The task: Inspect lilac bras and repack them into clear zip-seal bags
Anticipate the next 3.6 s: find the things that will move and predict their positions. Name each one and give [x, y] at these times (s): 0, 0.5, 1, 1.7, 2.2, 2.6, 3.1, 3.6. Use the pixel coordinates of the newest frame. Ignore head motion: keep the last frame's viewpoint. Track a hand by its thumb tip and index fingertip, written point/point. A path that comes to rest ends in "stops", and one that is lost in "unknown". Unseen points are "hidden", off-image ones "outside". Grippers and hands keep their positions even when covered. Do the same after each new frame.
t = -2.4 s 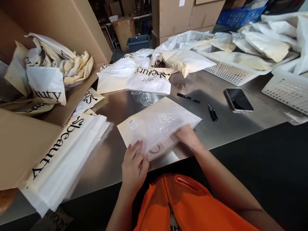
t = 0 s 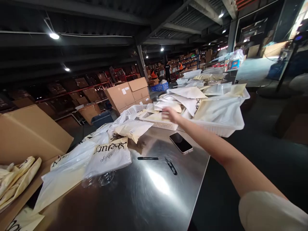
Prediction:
zip-seal bag with handwriting: [109, 157] [109, 157] [109, 157] [107, 157] [107, 155] [115, 177] [130, 219] outside
right hand: [164, 107]/[163, 107] [159, 218]/[153, 204] [158, 217]/[152, 203] [156, 214]/[154, 206] [156, 216]/[153, 205] [155, 198]/[150, 189] [165, 199]/[165, 189] unknown

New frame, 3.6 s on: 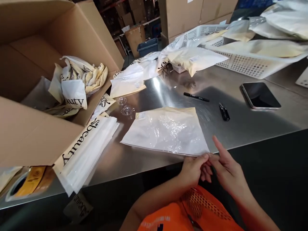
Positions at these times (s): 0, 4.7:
left hand: [208, 152]/[211, 166] [109, 138]/[106, 136]

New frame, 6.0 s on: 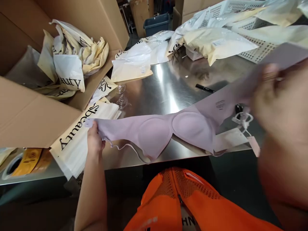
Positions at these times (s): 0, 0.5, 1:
left hand: [95, 121]/[99, 123] [151, 115]/[147, 118] [133, 137]/[132, 133]
right hand: [261, 67]/[278, 55] [153, 202]/[142, 182] [156, 191]/[148, 185]

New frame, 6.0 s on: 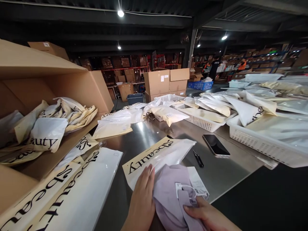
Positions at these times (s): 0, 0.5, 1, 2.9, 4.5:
lilac bra with tags: [177, 196] [171, 191] [165, 187] [165, 196] [147, 187]
clear sbeauty zip-seal bag: [156, 162] [180, 178] [153, 170] [149, 177] [152, 173]
left hand: [144, 194]/[156, 171] [168, 213]/[171, 206] [149, 207]/[151, 177] [145, 207]/[148, 185] outside/[143, 229]

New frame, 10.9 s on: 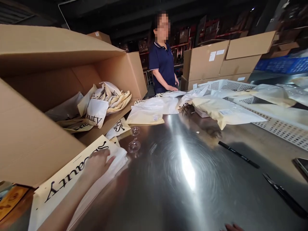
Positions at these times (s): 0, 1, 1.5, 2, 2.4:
clear sbeauty zip-seal bag: [77, 180] [81, 208] stops
filled white and cream zip-seal bag: [146, 114] [193, 149] [203, 208] [198, 209] [207, 225]
left hand: [113, 156]/[110, 158] [185, 187]/[185, 178] [157, 176]/[156, 162] outside outside

